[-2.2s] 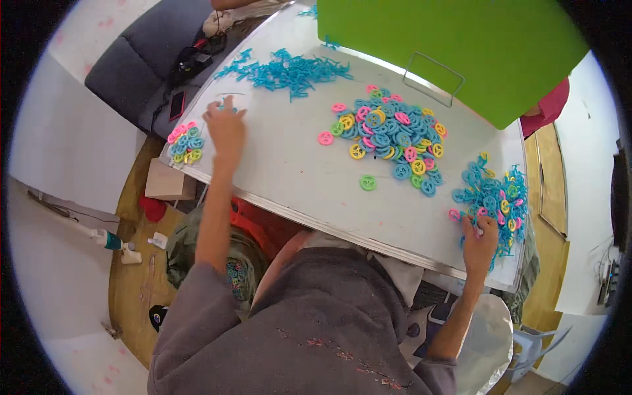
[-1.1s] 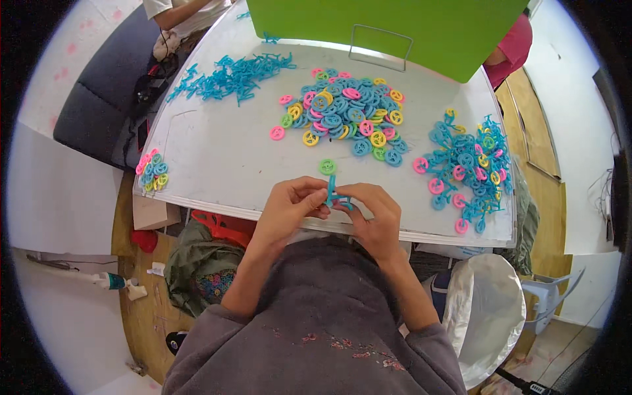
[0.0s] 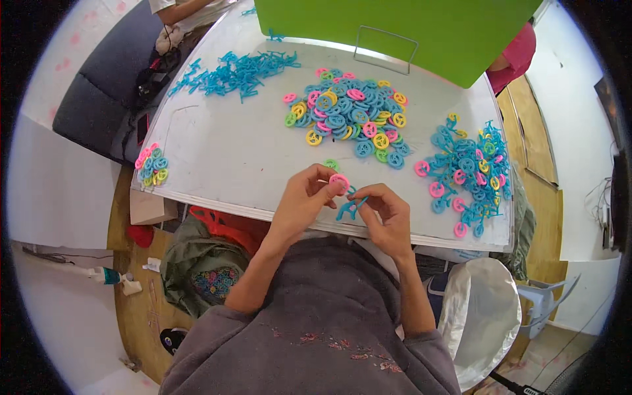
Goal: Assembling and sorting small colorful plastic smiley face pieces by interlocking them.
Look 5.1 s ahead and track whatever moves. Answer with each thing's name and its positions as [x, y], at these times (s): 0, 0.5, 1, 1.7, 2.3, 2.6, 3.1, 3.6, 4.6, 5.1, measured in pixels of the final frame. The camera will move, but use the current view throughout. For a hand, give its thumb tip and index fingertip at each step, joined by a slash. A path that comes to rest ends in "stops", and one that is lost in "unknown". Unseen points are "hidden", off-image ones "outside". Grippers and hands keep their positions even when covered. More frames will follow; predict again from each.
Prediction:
blue plastic toy frame: [351, 204] [367, 197] [369, 197] [370, 189] [370, 198] [369, 197] [363, 197] [353, 224] [391, 191] [390, 194]
pink plastic wheel: [339, 184] [347, 190] [350, 193] [356, 187] [357, 186] [354, 186] [349, 195] [367, 200] hidden hidden
pink plastic wheel: [369, 129] [369, 129] [369, 129] [369, 129] [369, 129] [369, 129] [369, 129] [369, 129] [373, 181] [370, 190]
left hand: [341, 181]/[339, 178] [350, 189]/[350, 188] [354, 193]/[352, 191] [351, 185]/[355, 174] [351, 183]/[354, 175] [351, 184]/[353, 177] [348, 186]/[351, 184] [363, 192]/[368, 195] [377, 180]/[374, 177] [371, 185]/[371, 188]
right hand: [361, 205]/[357, 194] [362, 200]/[366, 186] [360, 204]/[362, 194] [368, 192]/[373, 179] [367, 190]/[369, 191] [367, 189]/[367, 191] [362, 196]/[362, 189] [371, 221]/[360, 202] [395, 197]/[398, 190] [388, 199]/[392, 194]

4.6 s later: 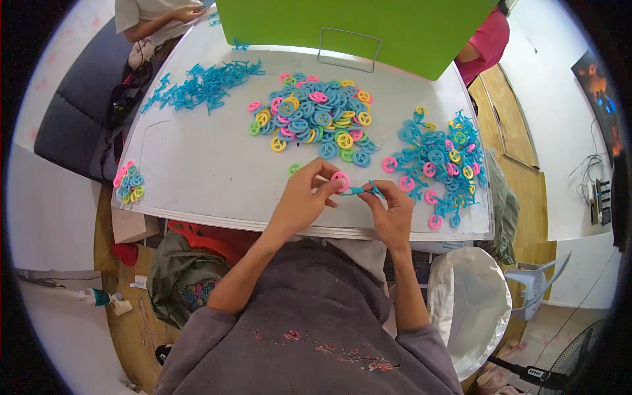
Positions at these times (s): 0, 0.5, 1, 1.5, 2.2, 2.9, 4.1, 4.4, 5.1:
blue plastic toy frame: [359, 190] [358, 192] [356, 186] [356, 189] [370, 198] hidden hidden hidden hidden
pink plastic wheel: hidden hidden [352, 204] [351, 204] [372, 212] hidden hidden hidden hidden
pink plastic wheel: [339, 182] [337, 190] [338, 187] [339, 187] [349, 197] hidden hidden hidden hidden
blue plastic toy frame: hidden hidden hidden hidden hidden [210, 124] [398, 183] [383, 183] [370, 188]
left hand: [342, 180]/[340, 177] [338, 186]/[338, 188] [325, 183]/[336, 178] [326, 187]/[334, 179] [339, 197]/[338, 179] [206, 131]/[203, 127] [357, 158]/[357, 147] [357, 174]/[354, 169] [347, 181]/[346, 179]
right hand: [364, 195]/[366, 188] [357, 198]/[361, 192] [353, 189]/[352, 190] [351, 188]/[352, 190] [378, 200]/[381, 192] [422, 187]/[430, 177] [391, 185]/[393, 176] [379, 186]/[381, 178] [363, 193]/[372, 176]

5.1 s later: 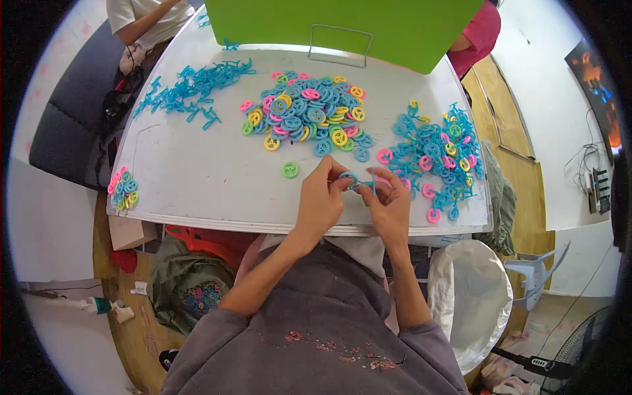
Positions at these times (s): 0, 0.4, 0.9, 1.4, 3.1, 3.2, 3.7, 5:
blue plastic toy frame: [366, 184] [363, 186] [357, 194] [358, 194] [371, 182] [367, 182] [364, 186] [350, 179]
blue plastic wheel: [348, 181] [347, 180] [344, 184] [349, 183] hidden hidden hidden [354, 198]
blue plastic wheel: [361, 154] [361, 154] [361, 154] [361, 154] [349, 175] [344, 175] [342, 180] [340, 174]
left hand: [342, 178]/[342, 175] [341, 177]/[343, 172] [335, 178]/[344, 170] [343, 179]/[350, 172] [350, 173]/[349, 170] [343, 171]/[342, 171] [343, 176]/[341, 175] [326, 180]/[335, 162]
right hand: [360, 189]/[367, 171] [359, 187]/[368, 166] [356, 190]/[358, 183] [359, 185]/[359, 183] [374, 187]/[378, 177] [370, 188]/[373, 178] [368, 191]/[367, 184] [358, 178]/[346, 182]

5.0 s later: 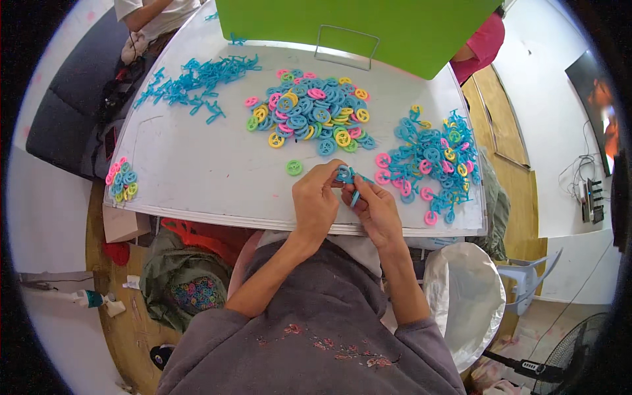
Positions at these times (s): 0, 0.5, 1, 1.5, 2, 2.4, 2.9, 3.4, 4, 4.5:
blue plastic wheel: [355, 197] [355, 197] [366, 191] [377, 184] hidden hidden hidden hidden hidden hidden
blue plastic toy frame: [214, 112] [214, 112] [214, 112] [214, 112] [211, 112] [263, 148] [402, 187] [393, 182] [378, 188] [372, 186]
blue plastic wheel: hidden hidden hidden hidden hidden hidden hidden [364, 150] [359, 183] [354, 184]
left hand: [329, 179]/[340, 162] [332, 175]/[340, 162] [331, 181]/[338, 170] [343, 184]/[344, 171] [221, 121]/[216, 108] [258, 158]/[261, 146] [370, 146]/[375, 134] [356, 153]/[361, 142] [353, 182]/[361, 167] [346, 184]/[354, 170]
right hand: [360, 178]/[348, 181] [359, 179]/[349, 182] [356, 187]/[355, 180] [373, 190]/[379, 179] [415, 180]/[427, 169] [366, 187]/[372, 175] [394, 191]/[394, 182] [384, 186]/[386, 175] [368, 191]/[369, 184] [357, 194]/[363, 177]

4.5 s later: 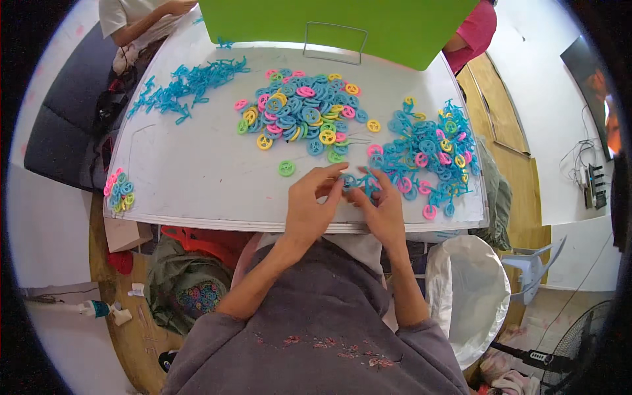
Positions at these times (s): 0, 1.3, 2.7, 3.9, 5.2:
blue plastic toy frame: [365, 184] [344, 201] [386, 182] [361, 185] hidden
blue plastic wheel: [349, 182] [335, 187] hidden hidden hidden
blue plastic wheel: hidden hidden [341, 145] [343, 185] hidden
left hand: [340, 182]/[347, 168] [327, 184]/[334, 174] [338, 143]/[341, 134] [334, 180]/[342, 178] [373, 135]/[380, 116]
right hand: [352, 192]/[358, 174] [345, 191]/[345, 190] [377, 188]/[383, 177] [356, 191]/[358, 186] [429, 189]/[436, 187]

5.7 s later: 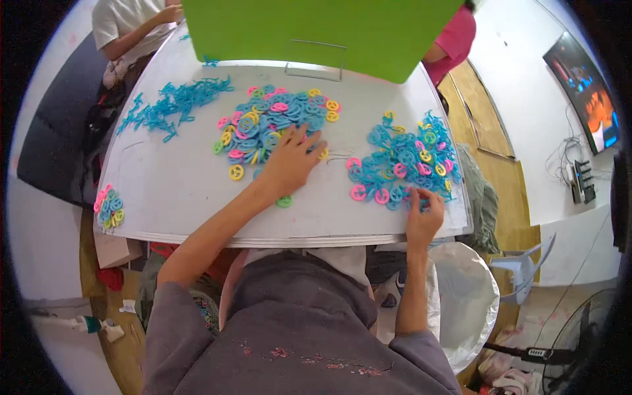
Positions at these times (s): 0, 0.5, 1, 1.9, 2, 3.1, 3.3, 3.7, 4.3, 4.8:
blue plastic toy frame: hidden hidden hidden hidden [203, 121] [270, 169] [296, 179] [310, 194] [342, 202] [330, 209]
pile of colorful plastic wheels: [274, 124] [262, 123] [260, 153] [248, 151] stops
left hand: [315, 162]/[323, 142] [286, 159]/[295, 135] [272, 120]/[269, 107] [200, 128]/[203, 117] [200, 125]/[202, 115] [258, 174]/[258, 158] [284, 183]/[286, 169] [294, 193]/[297, 189] [280, 199]/[281, 189] [284, 225]/[281, 212]
right hand: [416, 191]/[421, 192] [321, 96]/[332, 86] [283, 122]/[294, 110] [248, 100]/[250, 96] [250, 106]/[250, 101] [270, 185]/[269, 168] [295, 191]/[296, 178] [312, 206]/[312, 190] [334, 211]/[335, 200] [325, 215]/[328, 205]

